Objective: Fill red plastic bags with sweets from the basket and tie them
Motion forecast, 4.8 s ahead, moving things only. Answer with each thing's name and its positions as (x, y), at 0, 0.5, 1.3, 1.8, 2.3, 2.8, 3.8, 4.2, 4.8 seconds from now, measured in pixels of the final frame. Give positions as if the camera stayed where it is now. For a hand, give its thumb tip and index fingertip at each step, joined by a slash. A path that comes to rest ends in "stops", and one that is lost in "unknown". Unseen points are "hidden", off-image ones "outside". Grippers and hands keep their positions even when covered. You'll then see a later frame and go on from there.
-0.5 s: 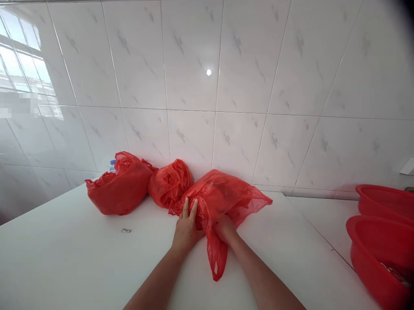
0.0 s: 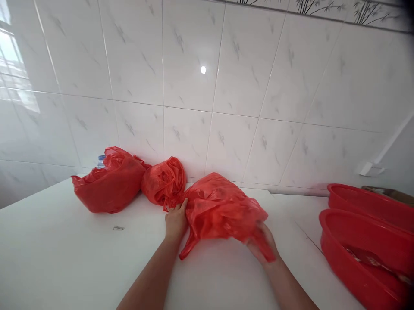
red plastic bag stuffed with bags: (215, 198) (219, 195) (226, 190) (238, 196) stops
thin red plastic bag: (239, 222) (234, 235) (231, 226) (227, 221) (222, 217) (235, 214) (250, 280) (233, 272) (233, 237)
crumpled red plastic bag: hidden hidden (259, 261) (234, 270) (215, 263) (214, 254) (153, 238) stops
right hand: (253, 219)/(241, 216) (256, 241)/(252, 237) (257, 247)/(250, 235) (238, 260)/(236, 235) (254, 239)/(257, 247) (274, 232)/(276, 236) (281, 229)/(274, 243) (265, 244)/(267, 256) (279, 231)/(278, 234)

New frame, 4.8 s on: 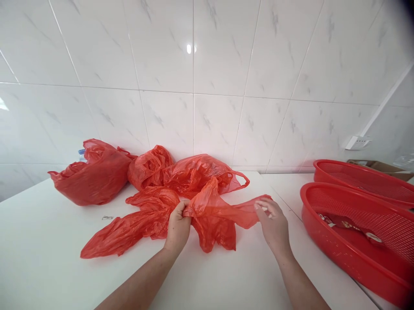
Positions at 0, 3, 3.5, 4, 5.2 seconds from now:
thin red plastic bag: (215, 215) (226, 246) (227, 243) (225, 229) (230, 232)
left hand: (192, 212)/(197, 205) (200, 266)/(219, 258) (211, 247)/(199, 244) (202, 230)/(193, 244) (211, 241)/(209, 223)
right hand: (258, 206)/(258, 209) (238, 242)/(241, 236) (252, 212)/(245, 210) (253, 211)/(253, 206) (253, 211)/(253, 220)

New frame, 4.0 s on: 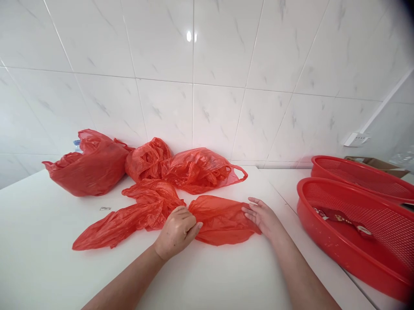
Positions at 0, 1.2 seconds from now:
left hand: (199, 222)/(189, 234) (208, 232)/(206, 215)
right hand: (249, 204)/(249, 200) (250, 204)/(249, 213)

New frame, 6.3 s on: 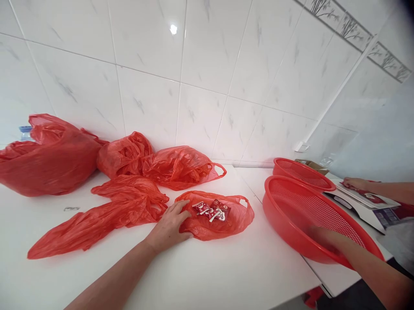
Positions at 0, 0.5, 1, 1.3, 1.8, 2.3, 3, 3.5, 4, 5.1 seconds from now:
thin red plastic bag: (215, 216) (215, 216) (209, 214) (195, 211) (191, 211) (187, 211) (189, 212) stops
red sweet packet with white ends: (202, 208) (202, 208) (202, 208) (202, 208) (202, 208) (202, 208) (182, 205) (171, 203) (170, 205) (166, 206)
red sweet packet with white ends: (217, 212) (217, 212) (217, 212) (217, 212) (217, 212) (217, 212) (191, 213) (188, 212) (186, 210) (185, 209)
dark red sweet packet with round pictures: hidden (295, 199) (205, 216) (191, 214) stops
left hand: (189, 233)/(191, 221) (188, 233)/(191, 220) (184, 232)/(185, 221) (181, 230)/(176, 219) (176, 217)/(174, 218) (190, 235)/(193, 232) (191, 228)/(190, 204) (173, 210)/(175, 206) stops

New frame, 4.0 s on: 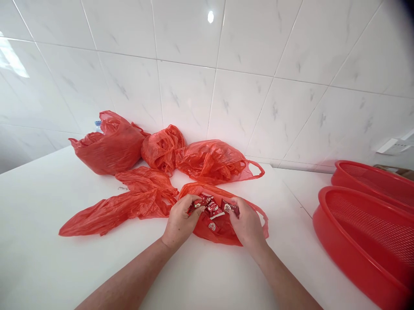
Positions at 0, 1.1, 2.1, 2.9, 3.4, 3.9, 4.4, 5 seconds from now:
red sweet packet with white ends: (214, 208) (213, 206) (228, 210) (229, 213) stops
dark red sweet packet with round pictures: (215, 226) (215, 226) (215, 226) (213, 228) (236, 200) (220, 220) (221, 221) (218, 224)
left hand: (202, 206)/(201, 203) (201, 206)/(201, 204) (200, 205)/(201, 202) (202, 208)/(205, 203) (201, 207)/(204, 202) (202, 208)/(204, 202) (205, 222)/(224, 220) (205, 220)/(217, 221)
right hand: (234, 210)/(229, 202) (215, 214)/(215, 202) (235, 213)/(231, 206) (214, 227)/(216, 231) (238, 202)/(240, 202) (235, 208)/(232, 211) (240, 210)/(231, 208) (239, 212)/(230, 210)

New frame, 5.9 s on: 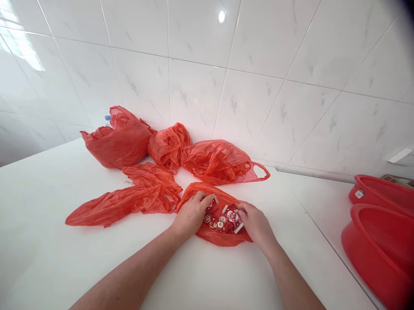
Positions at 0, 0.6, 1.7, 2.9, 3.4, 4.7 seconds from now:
red sweet packet with white ends: (212, 205) (206, 198) (212, 205) (219, 217) (220, 218) (220, 212)
red sweet packet with white ends: (233, 217) (234, 215) (236, 204) stops
left hand: (201, 208)/(215, 197) (199, 205)/(209, 190) (211, 215)/(212, 193) (219, 221)/(217, 200) (212, 212)/(212, 217) (210, 209)/(205, 215)
right hand: (241, 210)/(236, 209) (243, 208)/(236, 201) (228, 212)/(226, 207) (227, 213)/(228, 220) (227, 212)/(232, 223) (234, 207)/(230, 208)

